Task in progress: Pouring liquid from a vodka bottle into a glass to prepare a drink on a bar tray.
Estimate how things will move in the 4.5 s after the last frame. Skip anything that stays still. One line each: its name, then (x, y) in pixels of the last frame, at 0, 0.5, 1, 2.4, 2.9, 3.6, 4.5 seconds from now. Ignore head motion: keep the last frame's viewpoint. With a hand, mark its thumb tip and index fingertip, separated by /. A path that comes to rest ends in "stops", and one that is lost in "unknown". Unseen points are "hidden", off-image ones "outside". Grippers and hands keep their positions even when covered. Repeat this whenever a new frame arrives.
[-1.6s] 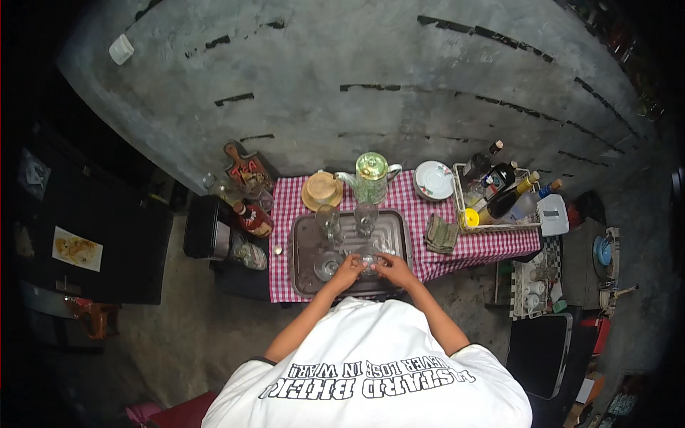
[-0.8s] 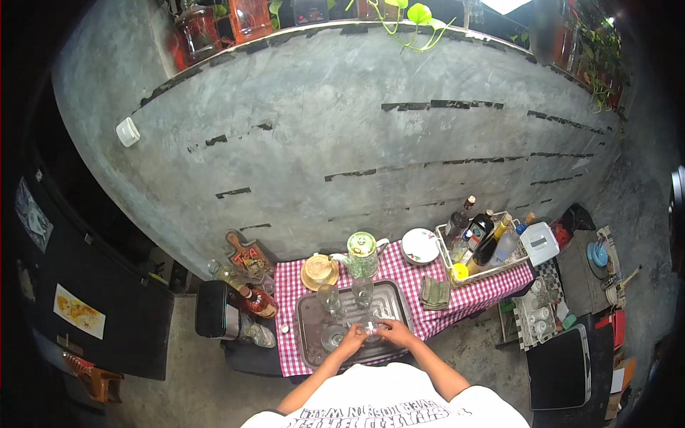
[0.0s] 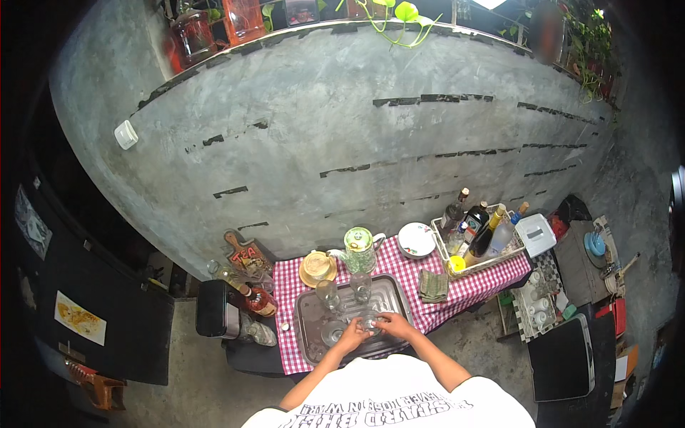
short clear drinking glass: (368, 322) (369, 322) (367, 322) (368, 324) (368, 322) (370, 323) (349, 331)
left hand: (373, 333)/(362, 319) (373, 333)/(361, 319) (373, 330)/(362, 318) (370, 321)/(361, 317) (370, 323)/(360, 316) (368, 327)/(360, 316) (351, 335)/(345, 323)
right hand: (372, 323)/(375, 318) (372, 322)/(375, 318) (372, 320)/(375, 318) (373, 313)/(373, 319) (371, 313)/(373, 319) (373, 327)/(373, 310) (354, 340)/(350, 316)

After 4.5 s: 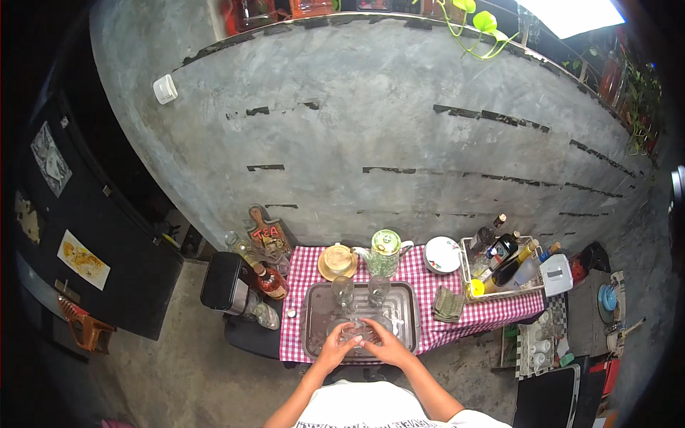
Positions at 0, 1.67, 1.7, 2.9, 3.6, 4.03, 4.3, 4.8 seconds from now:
short clear drinking glass: (356, 334) (239, 334) (239, 333) (229, 322) (240, 330) (255, 329) (266, 334) (300, 326)
clear glass vodka bottle: (263, 314) (273, 316) (274, 314) (281, 314) (281, 321) (299, 322) (305, 328) (338, 318)
left hand: (358, 338)/(354, 324) (242, 339)/(239, 323) (242, 339)/(240, 323) (232, 330)/(230, 314) (241, 341)/(242, 321) (257, 342)/(257, 318) (270, 347)/(267, 321) (306, 342)/(301, 312)
right hand: (359, 344)/(361, 319) (269, 330)/(283, 304) (269, 330)/(283, 303) (277, 322)/(285, 312) (277, 329)/(289, 318) (299, 334)/(307, 315) (306, 339)/(308, 314) (338, 329)/(342, 297)

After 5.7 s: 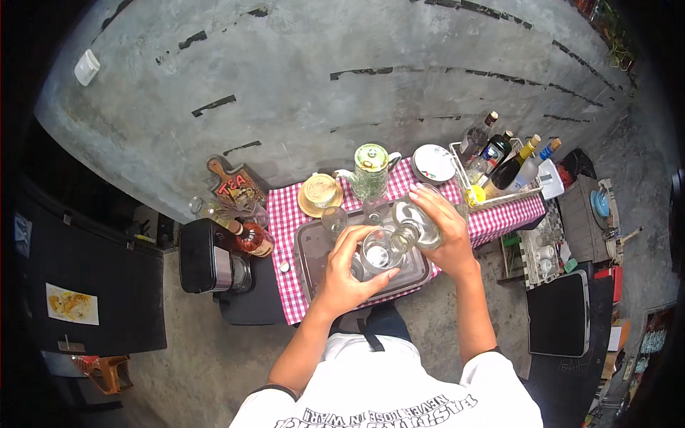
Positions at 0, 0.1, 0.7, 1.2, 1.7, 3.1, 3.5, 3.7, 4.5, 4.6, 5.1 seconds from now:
short clear drinking glass: (379, 251) (383, 249) (399, 232) (408, 239) (411, 241) (417, 239) stops
clear glass vodka bottle: (416, 223) (420, 219) (432, 196) (438, 199) (443, 198) (453, 193) (454, 191) (454, 190) (460, 187) stops
left hand: (392, 274)/(377, 231) (396, 271)/(382, 228) (413, 251)/(395, 212) (421, 257)/(405, 218) (425, 261)/(407, 221) (426, 260)/(411, 216) stops
right hand: (410, 236)/(411, 195) (415, 233)/(415, 193) (426, 215)/(422, 176) (429, 220)/(425, 180) (439, 213)/(430, 182) (449, 208)/(437, 178) (450, 205)/(437, 175) (450, 204)/(438, 174) (455, 201)/(442, 172) stops

